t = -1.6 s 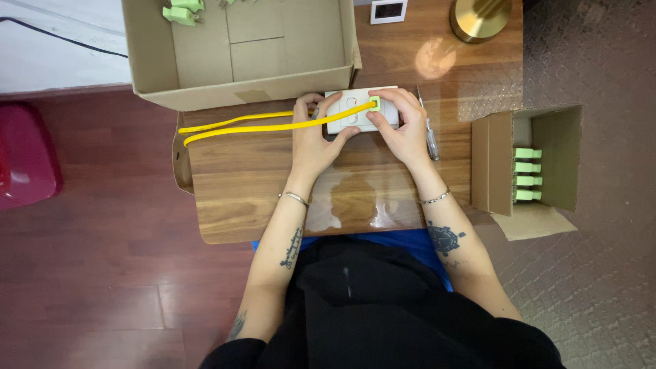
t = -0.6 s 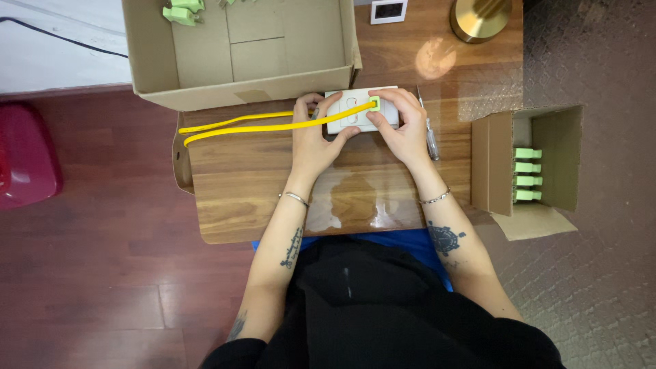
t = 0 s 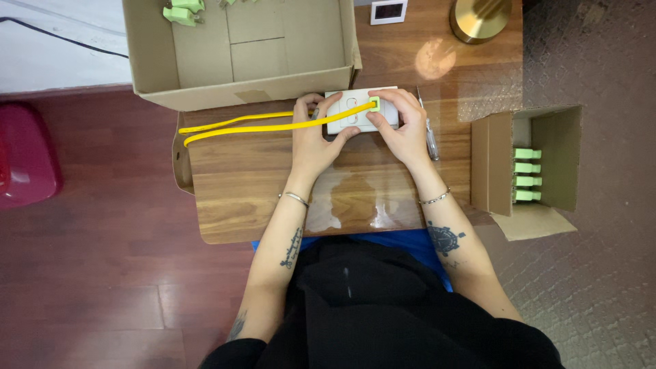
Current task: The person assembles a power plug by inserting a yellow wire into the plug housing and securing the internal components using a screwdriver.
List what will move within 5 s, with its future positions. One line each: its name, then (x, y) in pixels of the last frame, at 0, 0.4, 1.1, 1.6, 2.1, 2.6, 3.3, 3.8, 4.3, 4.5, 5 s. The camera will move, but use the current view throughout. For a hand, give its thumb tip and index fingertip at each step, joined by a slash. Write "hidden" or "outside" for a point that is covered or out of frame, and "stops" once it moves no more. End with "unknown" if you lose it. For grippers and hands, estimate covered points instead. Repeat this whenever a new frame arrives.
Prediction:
left hand: (360, 130)/(340, 94) (359, 129)/(339, 93) (360, 130)/(339, 94) (359, 130)/(340, 94) (360, 130)/(340, 94) (360, 130)/(339, 95) (360, 130)/(339, 94) (361, 130)/(340, 95) (360, 164)/(339, 132) (437, 244)/(426, 229) (567, 333)/(530, 320)

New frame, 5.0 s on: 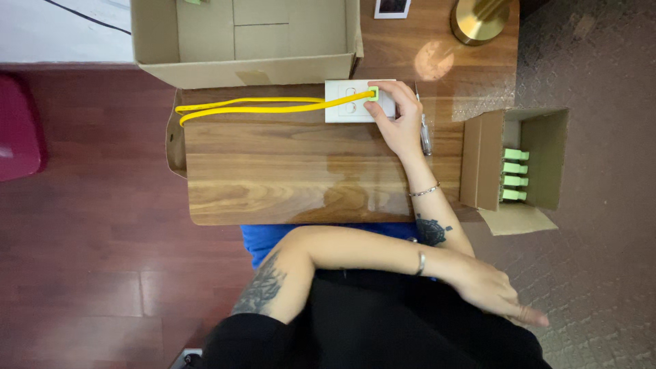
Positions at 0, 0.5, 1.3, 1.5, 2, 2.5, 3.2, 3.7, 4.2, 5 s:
left hand: (542, 323)/(508, 315) (561, 338)/(509, 319) (546, 327)/(517, 311) (548, 331)/(518, 316) (569, 337)/(538, 332) (543, 325)/(545, 328) (341, 128)/(335, 109) (359, 119)/(354, 88) stops

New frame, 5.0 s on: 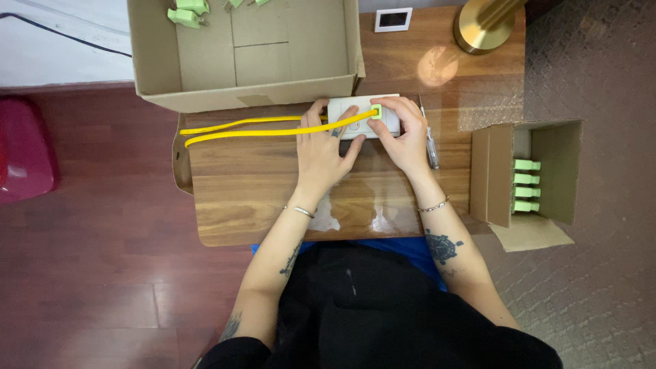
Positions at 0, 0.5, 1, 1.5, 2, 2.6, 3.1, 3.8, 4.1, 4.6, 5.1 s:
left hand: (361, 136)/(356, 107) (362, 135)/(356, 106) (362, 135)/(356, 106) (361, 136)/(355, 107) (361, 136)/(355, 106) (361, 136)/(355, 107) (363, 136)/(359, 107) (353, 123)/(344, 107) stops

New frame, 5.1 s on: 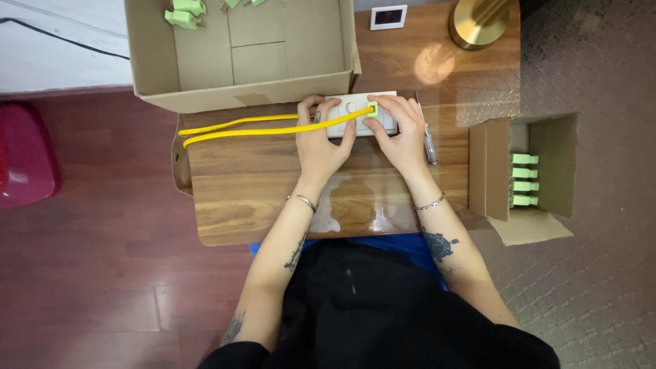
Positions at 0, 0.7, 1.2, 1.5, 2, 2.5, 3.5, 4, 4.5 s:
green power plug: (372, 109) (373, 110) (373, 109) (373, 108) (378, 118) (375, 167) (366, 168) stops
yellow cable: (250, 132) (250, 132) (250, 132) (250, 132) (249, 138) (245, 154) stops
clear-handled screwdriver: (428, 141) (428, 141) (428, 141) (428, 141) (428, 141) (428, 141) (421, 126) (431, 137) (409, 157)
left hand: (354, 122)/(340, 104) (364, 134)/(346, 101) (364, 134)/(346, 100) (363, 133)/(347, 100) (364, 143)/(348, 125) (368, 182)/(368, 176) (365, 177)/(362, 162) stops
right hand: (363, 117)/(368, 99) (362, 122)/(371, 97) (362, 119)/(367, 100) (362, 119)/(367, 100) (370, 127)/(374, 105) (373, 178)/(375, 158) (430, 143)/(437, 143) (431, 148)/(444, 147) (398, 156)/(413, 153)

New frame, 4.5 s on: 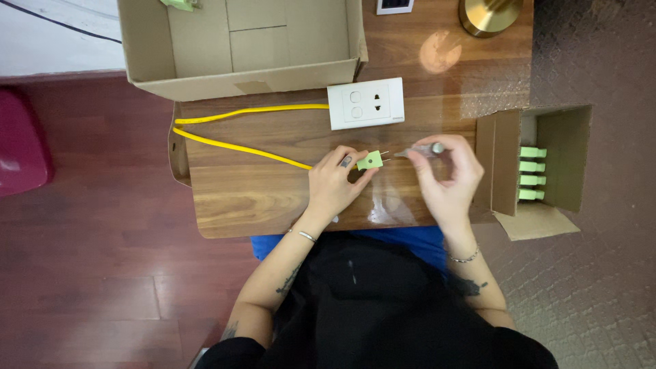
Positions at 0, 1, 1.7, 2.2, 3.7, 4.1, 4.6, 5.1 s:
clear-handled screwdriver: (420, 151) (383, 153) (385, 160) (386, 156) (378, 167) (382, 165) stops
right hand: (406, 149)/(422, 146) (373, 156)/(381, 149) (377, 173)/(377, 133) (390, 155)/(375, 155) (374, 174)/(369, 162) (364, 183)/(367, 152) (370, 170)/(372, 158) (365, 174)/(377, 156)

